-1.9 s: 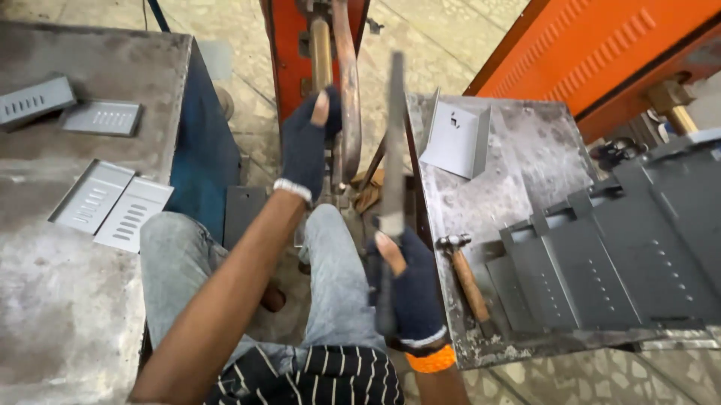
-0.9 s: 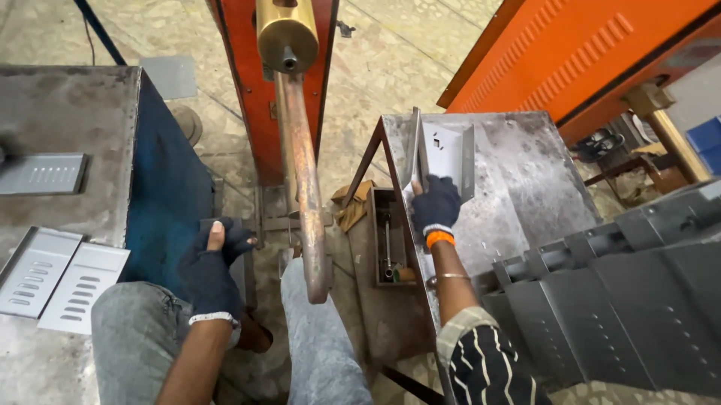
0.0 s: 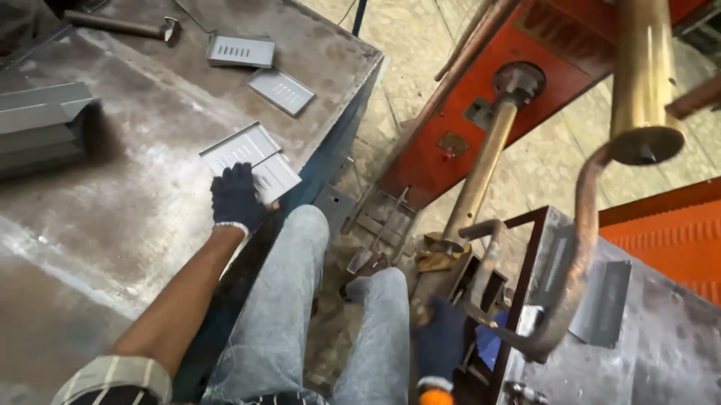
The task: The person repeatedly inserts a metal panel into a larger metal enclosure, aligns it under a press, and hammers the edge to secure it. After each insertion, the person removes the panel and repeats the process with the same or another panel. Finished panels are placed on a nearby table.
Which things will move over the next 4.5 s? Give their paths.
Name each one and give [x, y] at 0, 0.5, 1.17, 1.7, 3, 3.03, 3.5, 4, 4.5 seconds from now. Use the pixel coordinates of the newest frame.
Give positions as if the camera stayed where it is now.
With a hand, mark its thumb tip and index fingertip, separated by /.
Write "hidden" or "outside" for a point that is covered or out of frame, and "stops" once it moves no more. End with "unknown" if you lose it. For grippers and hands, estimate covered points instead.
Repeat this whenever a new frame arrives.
small grey louvered panel: [268, 180] [258, 161] [311, 235] [324, 312] [122, 267] [124, 270] [148, 336] [55, 312] [318, 286]
grey sheet-metal enclosure: [43, 113] [43, 113] [43, 113] [43, 113] [94, 223] [96, 228] [139, 284] [310, 183] outside
stack of grey sheet-metal enclosures: [43, 137] [43, 137] [43, 137] [43, 137] [98, 247] [97, 251] [115, 314] [123, 312] [123, 312]
left hand: [275, 202]/[251, 167] [271, 177]/[246, 175] [285, 240]/[288, 212] [314, 305]/[336, 288] [109, 232]/[76, 259] [108, 234]/[79, 264] [97, 291]/[122, 320] [72, 260]/[102, 266] [320, 274]/[343, 268]
right hand: [423, 309]/[436, 300] [375, 293]/[383, 278] [347, 256]/[340, 237] [370, 281]/[362, 254] [253, 304]/[250, 286] [238, 300]/[235, 280] [155, 297]/[110, 268] [294, 277]/[344, 271] outside/[598, 386]

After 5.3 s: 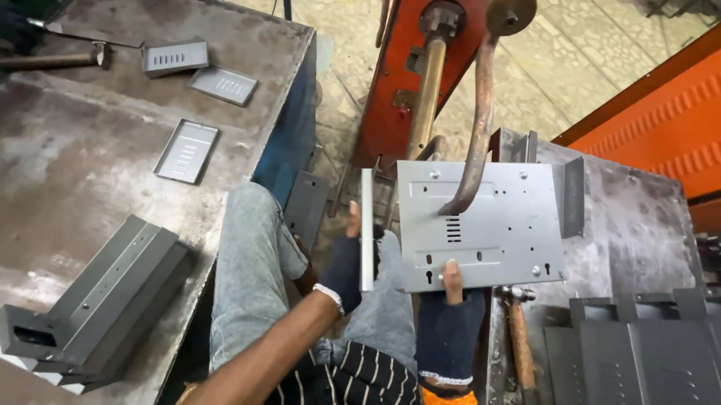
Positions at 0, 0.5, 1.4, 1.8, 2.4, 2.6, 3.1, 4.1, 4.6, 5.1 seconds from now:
small grey louvered panel: [367, 230] [387, 224] [428, 211] [434, 198] [419, 163] [420, 160] [419, 167] [417, 165] [415, 209] [447, 241]
grey sheet-metal enclosure: [479, 225] [471, 221] [516, 195] [522, 184] [522, 166] [525, 164] [524, 154] [509, 143] [494, 170] [503, 186]
left hand: [353, 206]/[377, 238] [384, 199]/[404, 226] [447, 265]/[407, 173] [455, 252]/[411, 167] [439, 227]/[411, 146] [438, 226]/[410, 142] [441, 232]/[405, 144] [440, 233]/[396, 140] [389, 171]/[381, 133] [414, 187]/[433, 179]
right hand: [451, 267]/[462, 246] [454, 263]/[461, 239] [439, 199]/[434, 188] [437, 191]/[430, 183] [487, 192]/[485, 172] [488, 188]/[484, 175] [486, 197]/[492, 173] [469, 209]/[470, 191] [494, 208]/[491, 187] [520, 209]/[508, 188]

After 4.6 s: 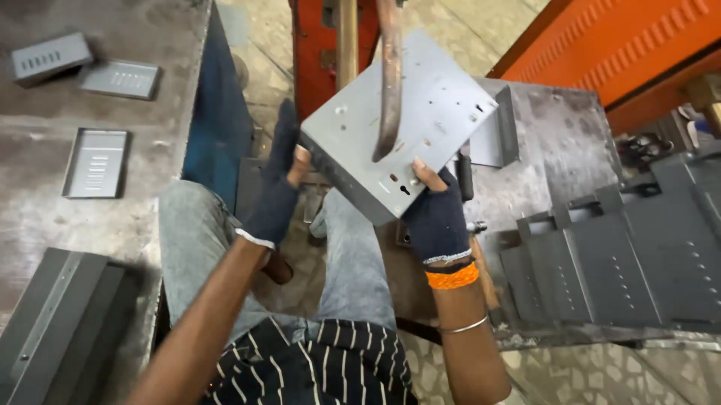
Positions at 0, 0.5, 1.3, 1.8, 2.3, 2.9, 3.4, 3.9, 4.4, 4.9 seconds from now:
small grey louvered panel: [344, 183] [381, 210] [404, 214] [409, 169] [391, 187] [348, 197] [329, 177] [353, 188] [349, 162] [347, 165]
grey sheet-metal enclosure: [400, 126] [417, 142] [437, 134] [388, 89] [391, 101] [364, 106] [352, 94] [392, 199] [427, 165] [427, 167]
left hand: [304, 149]/[290, 108] [332, 161]/[354, 148] [347, 164]/[365, 154] [365, 176]/[347, 137] [346, 184]/[319, 137] [300, 183]/[291, 143] [283, 155]/[276, 115] [355, 167]/[340, 134] [361, 183]/[347, 109] [357, 188]/[347, 124]
right hand: [421, 165]/[416, 143] [445, 161]/[433, 141] [450, 173]/[446, 150] [433, 97]/[416, 92] [433, 116]/[419, 108] [408, 130]/[399, 108] [406, 128]/[393, 116] [400, 164]/[404, 178] [393, 149]/[407, 165] [389, 159]/[402, 171]

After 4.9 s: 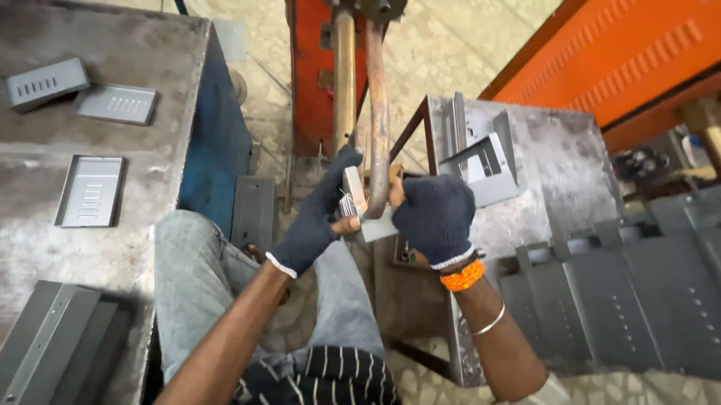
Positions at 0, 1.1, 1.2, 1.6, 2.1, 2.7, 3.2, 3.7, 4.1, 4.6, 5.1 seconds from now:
ball-peen hammer with wooden handle: [483, 316] [483, 316] [483, 316] [499, 297] [436, 363] [406, 339] [501, 305] stops
small grey louvered panel: [351, 198] [390, 283] [396, 322] [457, 296] [452, 268] [459, 267] [447, 308] [421, 253] [397, 201] [397, 200] [396, 188]
grey sheet-metal enclosure: [434, 200] [450, 282] [399, 327] [448, 316] [444, 286] [450, 283] [399, 308] [320, 225] [297, 171] [301, 163] [308, 162]
left hand: [362, 223]/[351, 155] [282, 217]/[327, 201] [285, 244]/[321, 232] [349, 238]/[359, 258] [350, 230]/[344, 253] [356, 235]/[363, 250] [326, 242]/[326, 271] [356, 183]/[328, 198] [349, 153]/[326, 162] [353, 162]/[331, 167] [358, 142]/[336, 150]
right hand: [395, 191]/[408, 204] [434, 227]/[442, 254] [437, 254]/[428, 274] [476, 278]/[491, 273] [414, 351]/[422, 345] [388, 328]/[396, 333] [495, 290]/[505, 277] [401, 244]/[419, 190] [373, 214]/[405, 155] [377, 214]/[404, 166] [418, 179]/[408, 144]

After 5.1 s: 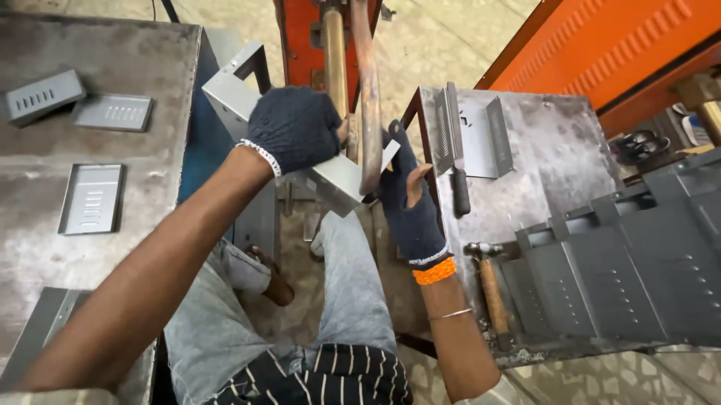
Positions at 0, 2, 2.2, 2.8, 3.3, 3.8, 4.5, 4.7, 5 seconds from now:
small grey louvered panel: [381, 169] outside outside hidden hidden hidden hidden hidden hidden
small grey louvered panel: [91, 198] [91, 198] [91, 198] [91, 198] [91, 198] [91, 198] [85, 175] [109, 179] [129, 148]
grey sheet-metal enclosure: [291, 146] outside outside hidden hidden hidden hidden hidden hidden
grey sheet-metal enclosure: [47, 321] hidden hidden [66, 365] [77, 342] [151, 280] [257, 190] [257, 188] [260, 167]
right hand: [406, 161]/[396, 127] [555, 310]/[536, 306] [518, 318]/[507, 316] [277, 294]/[283, 290] [303, 317]/[310, 314] [245, 272]/[240, 239] [238, 214]/[258, 194] [233, 211]/[255, 196] [227, 211]/[256, 197]

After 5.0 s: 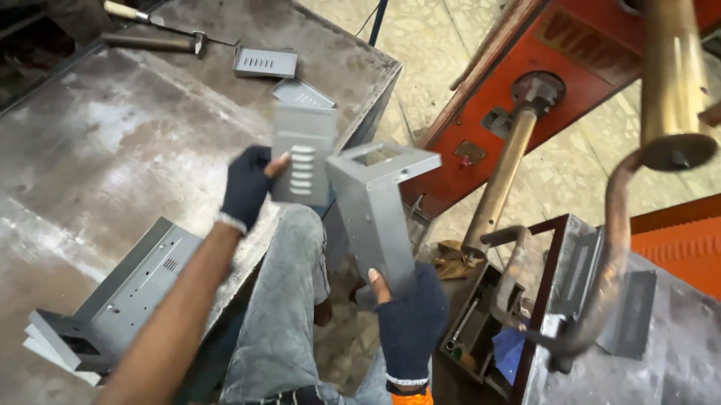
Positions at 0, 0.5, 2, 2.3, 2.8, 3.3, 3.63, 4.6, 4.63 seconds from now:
small grey louvered panel: [302, 154] [345, 238] [452, 304] [479, 268] [493, 253] [495, 248] [497, 274] [504, 361] [505, 358]
grey sheet-metal enclosure: [377, 214] outside [568, 338] [580, 305] [596, 295] [595, 285] [595, 289] [598, 326] [600, 323]
left hand: [291, 163]/[282, 167] [328, 232]/[355, 234] [470, 350]/[463, 282] [494, 366]/[471, 249] [500, 352]/[481, 232] [502, 340]/[481, 229] [490, 321]/[473, 230] [497, 303]/[512, 298] [498, 304]/[512, 299]
right hand: [372, 270]/[402, 270] outside [543, 389]/[551, 352] [561, 347]/[561, 317] [573, 338]/[568, 305] [562, 322]/[541, 302] [570, 328]/[578, 299] [627, 378]/[604, 332] [626, 377]/[604, 331]

